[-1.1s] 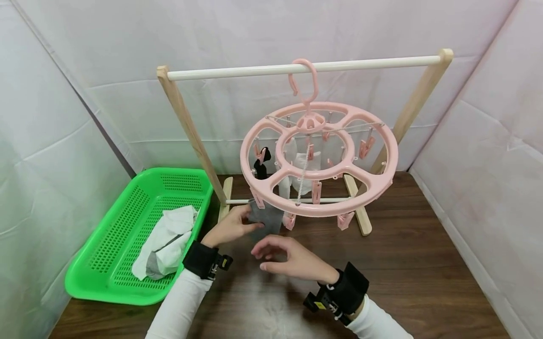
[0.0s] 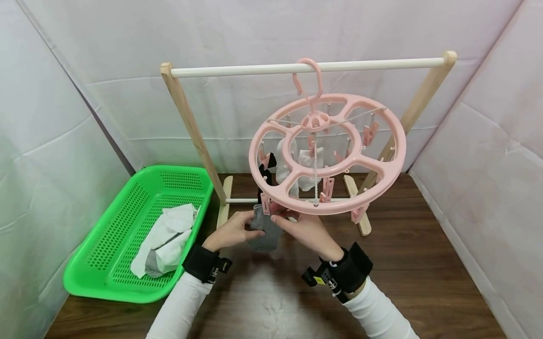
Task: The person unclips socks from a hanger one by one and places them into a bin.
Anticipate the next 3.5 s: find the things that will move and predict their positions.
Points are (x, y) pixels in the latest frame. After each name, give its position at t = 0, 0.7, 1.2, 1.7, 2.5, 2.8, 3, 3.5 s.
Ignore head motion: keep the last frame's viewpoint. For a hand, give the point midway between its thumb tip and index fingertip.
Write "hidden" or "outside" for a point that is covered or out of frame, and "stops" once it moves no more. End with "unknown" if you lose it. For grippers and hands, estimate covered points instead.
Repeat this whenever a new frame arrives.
gray sock: (265, 232) (277, 238) (278, 240) (277, 241) (263, 235) (250, 230) (239, 224) (210, 209)
left hand: (270, 225) (271, 240) (272, 243) (276, 242) (266, 230) (251, 225) (240, 221) (210, 209)
right hand: (275, 210) (278, 197) (275, 198) (282, 196) (278, 194) (276, 197) (277, 196) (272, 197)

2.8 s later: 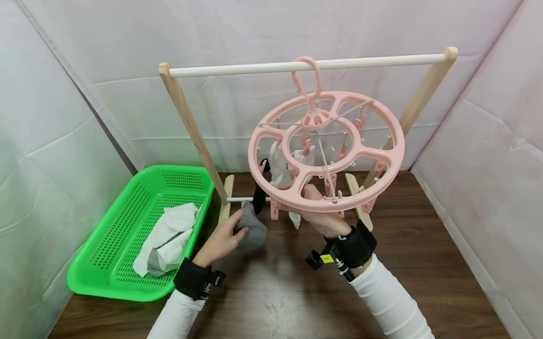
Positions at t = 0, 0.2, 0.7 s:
gray sock: (251, 229) (240, 223) (211, 209)
left hand: (252, 224) (241, 220) (210, 208)

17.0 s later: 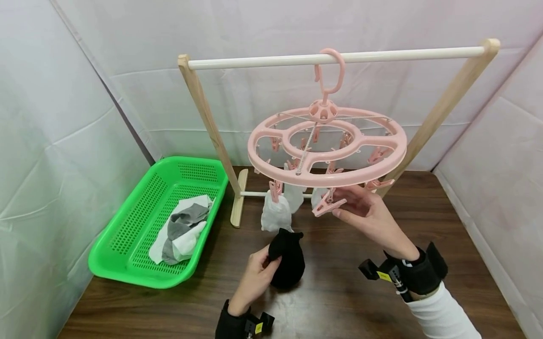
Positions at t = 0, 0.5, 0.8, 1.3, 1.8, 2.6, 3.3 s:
black sock: (287, 259) (268, 256) (251, 250) (208, 236) (163, 221) (169, 218) (169, 218)
left hand: (287, 249) (267, 249) (252, 244) (211, 223) (163, 209) (164, 200) (203, 218)
right hand: (333, 200) (332, 210) (332, 212) (331, 218) (324, 220) (330, 222) (342, 194)

